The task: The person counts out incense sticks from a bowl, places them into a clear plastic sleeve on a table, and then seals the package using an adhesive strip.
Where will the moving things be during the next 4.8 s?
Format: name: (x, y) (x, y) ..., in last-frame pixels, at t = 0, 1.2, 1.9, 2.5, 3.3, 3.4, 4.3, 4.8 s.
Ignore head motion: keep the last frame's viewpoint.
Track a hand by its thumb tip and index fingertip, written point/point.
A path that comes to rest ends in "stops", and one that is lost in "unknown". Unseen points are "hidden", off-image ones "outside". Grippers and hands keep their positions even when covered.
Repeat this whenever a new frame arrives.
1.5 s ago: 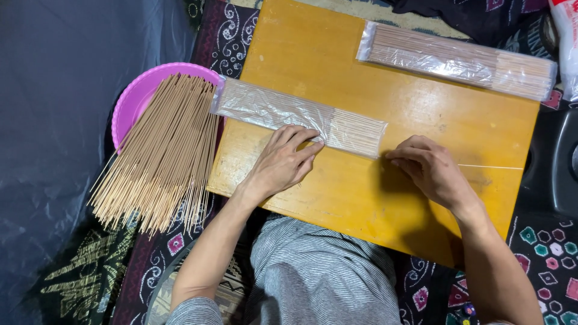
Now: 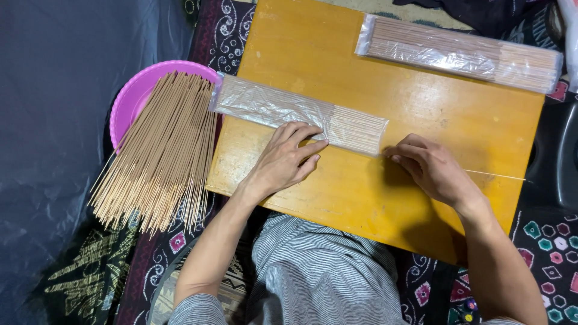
single incense stick: (454, 169) (452, 163) (450, 165) (455, 152) (447, 156) (448, 155) (452, 162) (449, 163)
left hand: (316, 158)/(324, 143) (315, 158)/(325, 131) (317, 158)/(327, 133) (319, 160)/(328, 138) (319, 156)/(326, 141) (319, 156)/(327, 141) (332, 128)/(330, 106) (332, 129)/(330, 107)
right hand: (396, 163)/(386, 156) (395, 162)/(385, 161) (394, 163)/(384, 162) (398, 155)/(387, 157) (390, 156)/(380, 155) (391, 156)/(380, 155) (403, 139)/(398, 133) (399, 137)/(396, 132)

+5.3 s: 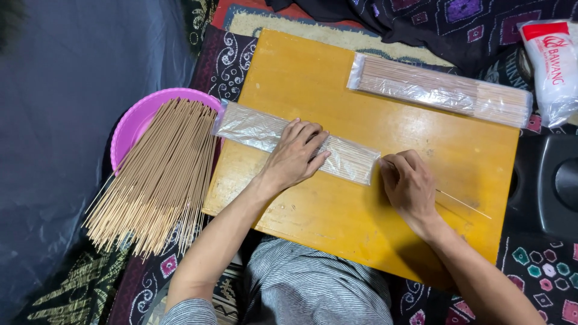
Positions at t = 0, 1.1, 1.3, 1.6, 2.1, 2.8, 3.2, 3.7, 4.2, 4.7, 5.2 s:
single incense stick: (435, 188) (434, 182) (433, 168) (422, 165) (410, 158) (403, 156) (403, 156) (384, 148) (379, 146) (373, 144) (364, 141)
left hand: (328, 153)/(326, 134) (327, 157)/(328, 131) (326, 157)/(327, 129) (327, 157)/(325, 130) (327, 156)/(329, 130) (325, 154)/(323, 129) (325, 154)/(322, 129) (334, 178)/(326, 132) (331, 177)/(326, 135) (329, 174)/(319, 127) (314, 139)/(304, 106)
right hand: (382, 161)/(385, 160) (380, 157)/(383, 158) (377, 153)/(381, 154) (386, 158)/(390, 148) (390, 156)/(389, 154) (404, 158)/(402, 155) (408, 160)/(408, 158) (392, 158)/(395, 150) (409, 157)/(408, 151) (404, 156)/(405, 150) (403, 153)/(402, 147)

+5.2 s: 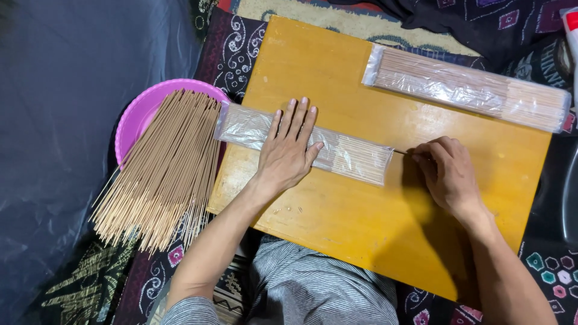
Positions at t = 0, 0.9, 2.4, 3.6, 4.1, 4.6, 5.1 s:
single incense stick: (375, 144) (355, 142) (336, 135) hidden hidden hidden hidden
left hand: (320, 143)/(311, 107) (322, 145)/(311, 111) (324, 146)/(316, 110) (326, 146)/(319, 113) stops
right hand: (417, 160)/(416, 153) (410, 159)/(408, 153) (411, 159)/(410, 150) (387, 155)/(389, 141) (384, 157)/(391, 141) (380, 160)/(389, 144) (333, 185)/(341, 152)

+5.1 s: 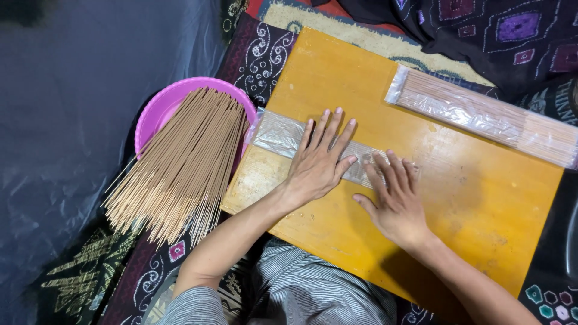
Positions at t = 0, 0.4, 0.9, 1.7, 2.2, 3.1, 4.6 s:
left hand: (352, 157)/(351, 122) (325, 176)/(310, 135) (320, 165)/(314, 136) (321, 160)/(317, 134) (322, 161)/(318, 135) (325, 171)/(320, 140) (334, 192)/(335, 165)
right hand: (354, 195)/(367, 163) (339, 198)/(348, 157) (388, 219)/(417, 191) (379, 225)/(415, 196) (374, 226)/(415, 194) (351, 222)/(374, 187) (347, 192)/(356, 172)

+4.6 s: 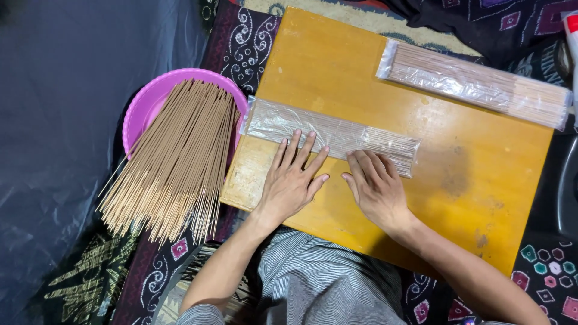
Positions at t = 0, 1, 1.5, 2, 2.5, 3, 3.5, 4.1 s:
clear plastic sleeve of incense sticks: (331, 137) (327, 141) (329, 139) (328, 141) (329, 136) (293, 111) (273, 101) (265, 99)
left hand: (329, 176)/(327, 148) (344, 177)/(340, 131) (344, 175)/(341, 132) (341, 173)/(340, 131) (246, 124)/(223, 109) (214, 96)/(229, 97) (209, 86)/(228, 78) (199, 90)/(219, 75)
right hand: (341, 174)/(349, 153) (344, 185)/(348, 157) (336, 197)/(346, 155) (334, 182)/(350, 138) (324, 167)/(335, 127) (289, 140)/(297, 101) (270, 130)/(276, 92) (253, 151)/(250, 123)

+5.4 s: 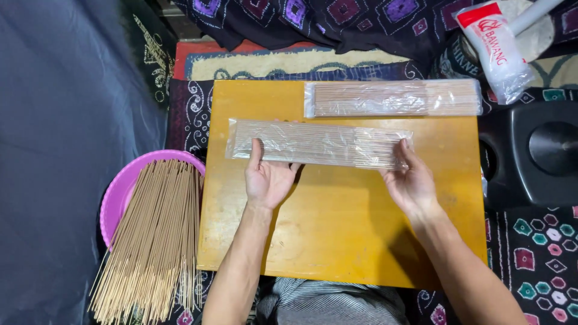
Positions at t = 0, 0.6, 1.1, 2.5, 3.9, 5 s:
clear plastic sleeve of incense sticks: (321, 144) (371, 127) (390, 108) (386, 106) stops
left hand: (251, 137)/(274, 122) (282, 118)/(290, 117) (303, 103)/(306, 105) (303, 105)/(302, 105) (300, 114)/(294, 104) (299, 113)/(293, 104)
right hand: (406, 144)/(403, 140) (463, 122)/(452, 119) (484, 98)/(479, 98) (460, 108)/(468, 93) (446, 118)/(456, 98) (447, 122)/(455, 101)

